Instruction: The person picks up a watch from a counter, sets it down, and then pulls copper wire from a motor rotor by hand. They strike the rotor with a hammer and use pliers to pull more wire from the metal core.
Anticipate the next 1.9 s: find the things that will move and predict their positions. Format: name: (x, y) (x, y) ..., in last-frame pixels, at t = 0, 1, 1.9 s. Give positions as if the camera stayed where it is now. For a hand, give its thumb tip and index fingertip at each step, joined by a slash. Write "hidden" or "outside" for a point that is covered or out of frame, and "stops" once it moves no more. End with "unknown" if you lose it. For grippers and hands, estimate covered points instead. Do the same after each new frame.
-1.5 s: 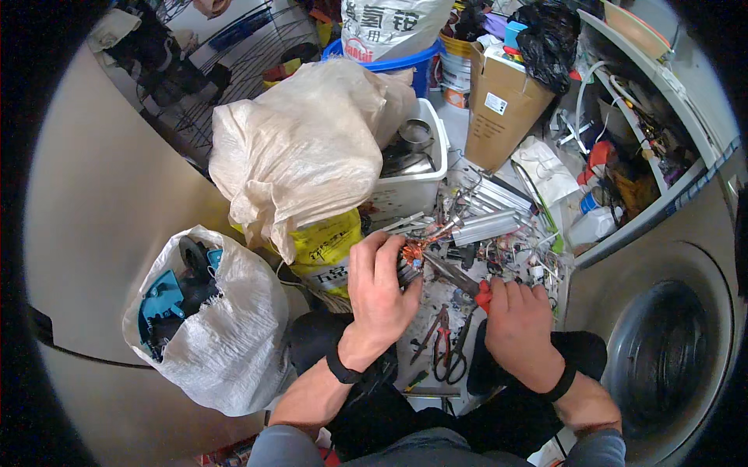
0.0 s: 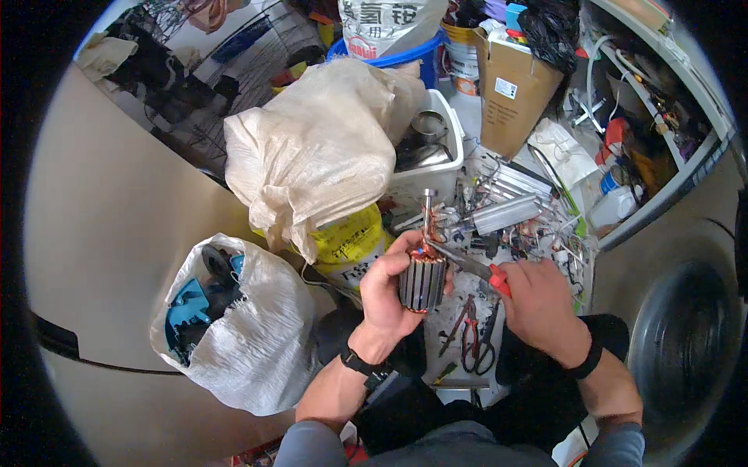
motor rotor with copper windings: (422, 278) (413, 273) (403, 273)
red-handled pliers: (484, 272) (482, 263) (500, 265)
left hand: (397, 253)/(432, 234) (390, 251)/(425, 235) (377, 247)/(417, 234)
right hand: (509, 290)/(506, 268) (501, 286)/(501, 265) (498, 274)/(500, 260)

